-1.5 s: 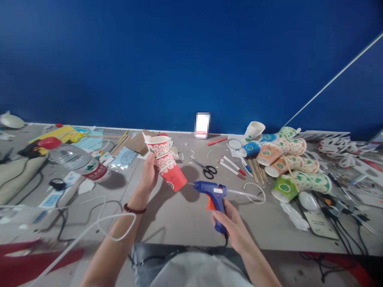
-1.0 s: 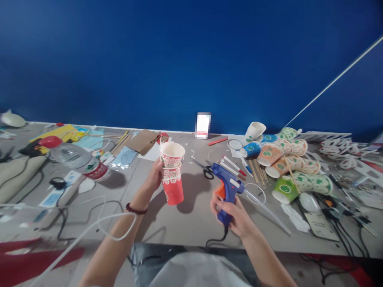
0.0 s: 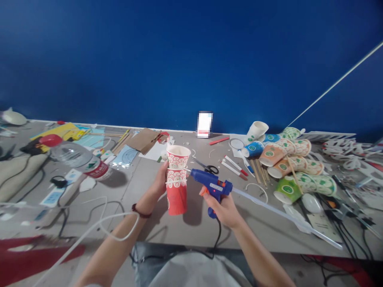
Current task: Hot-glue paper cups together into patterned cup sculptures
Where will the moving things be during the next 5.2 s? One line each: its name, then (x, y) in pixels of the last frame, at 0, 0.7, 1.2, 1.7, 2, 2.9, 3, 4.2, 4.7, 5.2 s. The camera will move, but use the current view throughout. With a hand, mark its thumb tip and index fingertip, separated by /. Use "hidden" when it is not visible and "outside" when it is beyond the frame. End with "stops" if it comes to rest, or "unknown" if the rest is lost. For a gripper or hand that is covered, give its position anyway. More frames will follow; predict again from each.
red patterned paper cup sculpture: (177, 179) (178, 181) (178, 181) (178, 181) (178, 181) (178, 181) (178, 181) (171, 173) (172, 174) hidden
blue hot glue gun: (214, 184) (212, 185) (213, 185) (214, 184) (215, 184) (212, 188) (212, 189) (208, 190) (204, 192) (202, 193)
left hand: (169, 158)/(182, 166) (171, 160)/(183, 167) (171, 161)/(184, 168) (171, 162)/(184, 167) (170, 162)/(184, 168) (171, 162)/(184, 167) (171, 162)/(184, 167) (160, 158)/(171, 158) (162, 159)/(171, 158) unknown

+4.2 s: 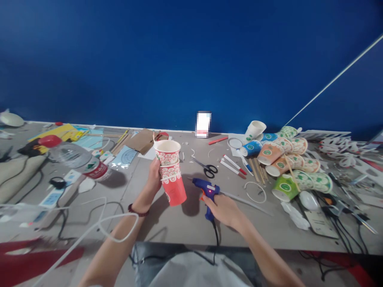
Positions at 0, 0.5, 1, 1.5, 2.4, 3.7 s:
red patterned paper cup sculpture: (171, 172) (172, 173) hidden hidden (181, 185) (181, 180)
blue hot glue gun: (208, 189) (203, 192) (202, 192) (203, 195) stops
right hand: (205, 195)/(208, 208) (200, 197)/(207, 206) (199, 200)/(208, 208) (201, 178)/(199, 169) (190, 186)/(199, 188) (190, 182)/(203, 187)

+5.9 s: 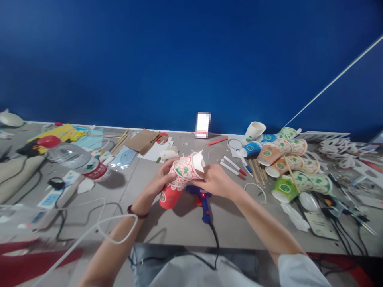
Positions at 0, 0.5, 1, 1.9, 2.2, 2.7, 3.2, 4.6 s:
red patterned paper cup sculpture: (180, 179) (178, 180) (177, 182) (178, 180) (181, 177) (180, 177) (183, 168) (171, 153)
left hand: (176, 174)/(181, 160) (177, 167)/(184, 162) (177, 168)/(183, 163) (176, 167)/(182, 162) (178, 171)/(183, 160) (177, 171)/(181, 159) (174, 166)/(180, 156) (167, 162)/(171, 154)

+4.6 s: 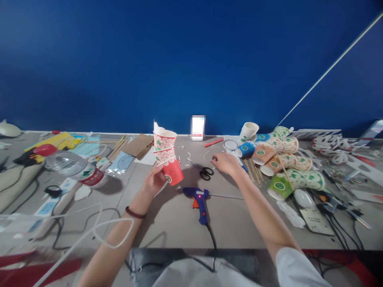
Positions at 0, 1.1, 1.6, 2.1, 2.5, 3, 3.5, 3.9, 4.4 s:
red patterned paper cup sculpture: (167, 156) (166, 160) (166, 160) (165, 160) (166, 160) (169, 163) (169, 163) (170, 165) (171, 167)
wooden stick: (285, 172) hidden hidden (293, 149) (294, 144) (247, 140) (202, 165) (203, 166) (206, 165)
orange patterned paper cup sculpture: (275, 149) (275, 149) (277, 145) (279, 139) (277, 143) stops
left hand: (163, 165)/(167, 158) (158, 161)/(167, 158) (158, 162)/(166, 159) (158, 161)/(167, 158) (158, 161)/(167, 158) (161, 162)/(173, 161) (161, 162)/(173, 162) (161, 164)/(173, 164) (166, 164)/(176, 167)
right hand: (212, 161)/(212, 161) (276, 155)/(276, 157) unknown

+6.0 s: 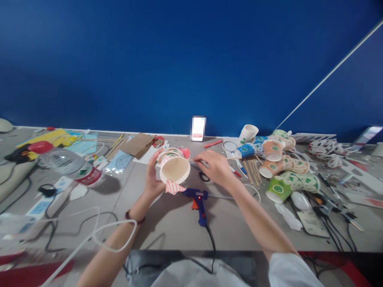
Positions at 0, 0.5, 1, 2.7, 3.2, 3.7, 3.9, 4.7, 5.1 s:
red patterned paper cup sculpture: hidden (172, 168) (173, 169) (168, 162) (171, 166) (171, 165) (171, 162) (184, 147) (182, 146)
wooden stick: (197, 162) (195, 163) (195, 164) (192, 163) (193, 164) (192, 165) (192, 168) (198, 163) (199, 167)
right hand: (198, 161)/(194, 163) (194, 164)/(192, 166) (193, 164)/(191, 167) (195, 164)/(198, 167) (195, 167)/(196, 171) (196, 168)/(193, 170) (196, 168)/(193, 169) (193, 159)/(197, 162) (191, 163)/(194, 162)

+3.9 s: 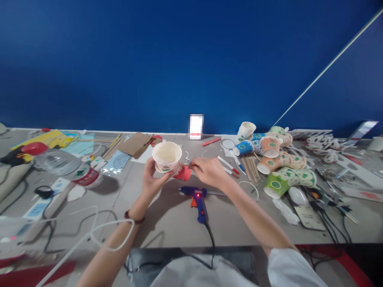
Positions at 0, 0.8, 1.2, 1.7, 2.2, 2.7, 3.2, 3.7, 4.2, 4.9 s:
red patterned paper cup sculpture: (169, 161) (182, 146) (180, 144) (190, 135) (296, 114) (292, 123) (278, 125) (271, 127) stops
wooden stick: (190, 166) (196, 161) (197, 165) (204, 155) (284, 152) (297, 143) (286, 136) hidden hidden hidden
white paper cup: (246, 131) (246, 131) (246, 131) (246, 131) (246, 131) (246, 131) (246, 131) (246, 131) (244, 131) (238, 128)
left hand: (172, 171)/(158, 158) (169, 166)/(168, 154) (165, 163)/(165, 152) (169, 162)/(173, 156) (171, 164)/(173, 158) (173, 167)/(175, 161) (177, 170)/(178, 165) (176, 169)/(178, 164) (174, 169)/(176, 163) (173, 167)/(174, 162)
right hand: (195, 166)/(191, 168) (191, 157)/(195, 160) (189, 162)/(192, 160) (200, 152)/(205, 152) (279, 146)/(287, 146) (295, 145)/(296, 145) (286, 139)/(285, 137) (280, 133)/(282, 133) (243, 127)/(244, 128) (236, 128)/(238, 129)

